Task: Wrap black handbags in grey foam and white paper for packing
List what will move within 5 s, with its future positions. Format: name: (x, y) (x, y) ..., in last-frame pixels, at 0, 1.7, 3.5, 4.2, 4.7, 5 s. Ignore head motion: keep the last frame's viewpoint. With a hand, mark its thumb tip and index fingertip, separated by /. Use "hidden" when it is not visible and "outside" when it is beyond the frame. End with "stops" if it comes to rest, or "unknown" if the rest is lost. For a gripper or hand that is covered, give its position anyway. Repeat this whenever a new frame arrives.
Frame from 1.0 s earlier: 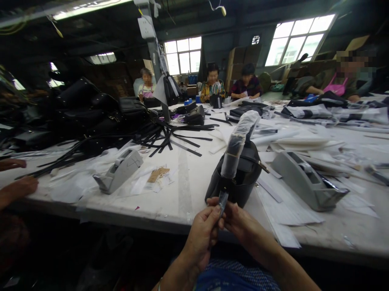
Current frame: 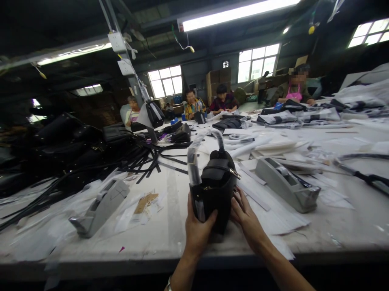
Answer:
black handbag: (214, 194) (205, 214) (213, 218) (206, 215) stops
thin translucent foam sheet: hidden hidden (209, 157) (205, 207) (208, 213) (208, 213)
left hand: (214, 210)/(194, 193) (204, 252)/(218, 236) (203, 240)/(216, 235) (204, 252)/(214, 230) (203, 254)/(211, 242) (206, 255)/(212, 238)

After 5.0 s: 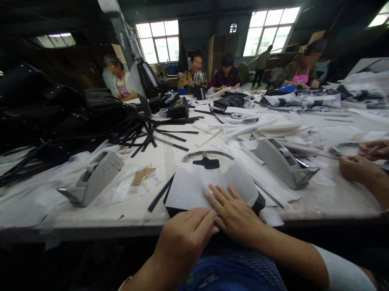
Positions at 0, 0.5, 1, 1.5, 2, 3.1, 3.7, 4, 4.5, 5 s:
left hand: (211, 224)/(217, 210) (197, 209)/(216, 199) (194, 212)/(211, 202) (199, 212)/(212, 201) (201, 214)/(211, 201) (199, 215)/(212, 202) (198, 215)/(210, 202) (199, 216)/(211, 204) (203, 216)/(210, 200) (208, 219)/(212, 198)
right hand: (210, 216)/(205, 194) (239, 207)/(222, 197) (241, 210)/(221, 199) (219, 190)/(219, 195) (212, 192)/(213, 194) (212, 193)/(212, 194) (216, 203)/(207, 191) (216, 203)/(209, 193) (217, 199)/(207, 187) (220, 201)/(210, 193)

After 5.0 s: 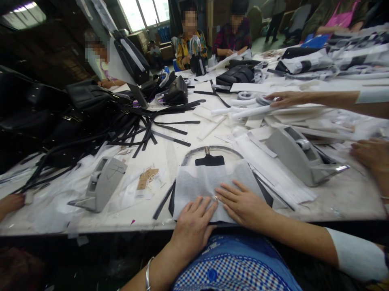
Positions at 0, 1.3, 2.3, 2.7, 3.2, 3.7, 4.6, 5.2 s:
black handbag: (214, 194) (214, 192) (213, 186) (215, 193) (215, 194) (215, 192) (216, 195) (218, 196)
thin translucent foam sheet: (214, 192) (216, 199) (217, 203) (217, 202) (218, 204) (218, 202) (220, 205) (222, 200)
left hand: (214, 224)/(217, 203) (210, 189)/(201, 176) (199, 185)/(200, 183) (206, 183)/(200, 179) (208, 185)/(200, 180) (205, 183)/(200, 180) (210, 201)/(211, 185) (214, 218)/(216, 190)
right hand: (225, 206)/(215, 197) (224, 184)/(224, 175) (234, 180)/(226, 177) (225, 181)/(226, 176) (225, 181)/(226, 177) (224, 178)/(222, 171) (220, 180)/(227, 178) (226, 194)/(218, 173)

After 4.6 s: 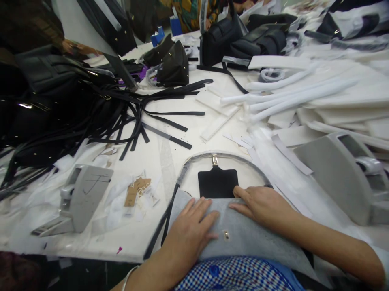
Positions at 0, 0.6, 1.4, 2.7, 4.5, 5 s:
black handbag: (225, 226) (229, 234) (227, 229) (226, 237) (224, 227) (224, 227)
thin translucent foam sheet: (228, 230) (232, 232) (236, 230) (222, 228) stops
left hand: (218, 240)/(219, 214) (224, 269)/(226, 223) (222, 282)/(226, 225) (224, 280)/(232, 258) (225, 274)/(226, 248) unknown
right hand: (231, 204)/(239, 199) (241, 236)/(229, 199) (214, 169)/(214, 161) (237, 247)/(220, 241) (276, 107)/(277, 100) (220, 116)/(220, 109)

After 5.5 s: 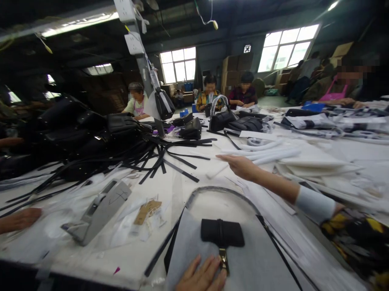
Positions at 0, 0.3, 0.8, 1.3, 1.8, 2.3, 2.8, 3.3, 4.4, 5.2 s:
black handbag: (222, 251) (222, 251) (222, 251) (222, 251) (222, 251) (222, 251) (222, 251) (223, 264) (214, 248) (212, 250)
thin translucent foam sheet: (222, 259) (222, 259) (222, 259) (222, 259) (222, 259) (222, 259) (222, 259) (213, 256) (208, 249) (204, 252)
white rectangular foam pad: (224, 157) (208, 254) (216, 259) (214, 264) (228, 267) (226, 263) (224, 258) (230, 258) (216, 248) (218, 248)
white foam tube: hidden hidden hidden hidden (279, 160) (244, 145) (230, 153) outside hidden hidden
right hand: (232, 163)/(217, 156) (264, 269)/(229, 254) outside/(228, 278) outside/(233, 281) (258, 166)/(257, 161) (246, 152)/(243, 146) (251, 184)/(244, 173) outside (261, 277)/(245, 268) outside/(279, 264)

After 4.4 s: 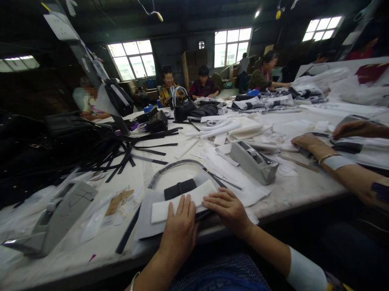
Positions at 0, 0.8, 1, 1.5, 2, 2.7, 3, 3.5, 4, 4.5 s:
black handbag: (182, 204) (181, 205) (181, 206) (177, 205) (174, 207) (174, 207) (174, 204) (172, 203) stops
thin translucent foam sheet: (179, 209) (177, 211) (176, 212) (173, 211) (171, 213) (169, 213) (168, 211) (166, 210) (164, 211) (163, 209)
white rectangular foam pad: (184, 202) (185, 202) (185, 202) (179, 203) (179, 204) (173, 204) (172, 202) (168, 200) stops
left hand: (190, 218)/(196, 202) (189, 217)/(199, 200) (189, 218)/(200, 201) (185, 218)/(194, 201) (187, 218)/(198, 203) (187, 218)/(192, 201) (185, 214)/(191, 200) (182, 210)/(186, 195) stops
right hand: (213, 205)/(202, 203) (230, 207)/(227, 196) (230, 210)/(226, 199) (216, 206)/(214, 200) (205, 196)/(202, 195) (203, 196)/(203, 195) (209, 197)/(205, 197) (247, 226)/(236, 213) (246, 205)/(240, 200) (248, 178)/(247, 180)

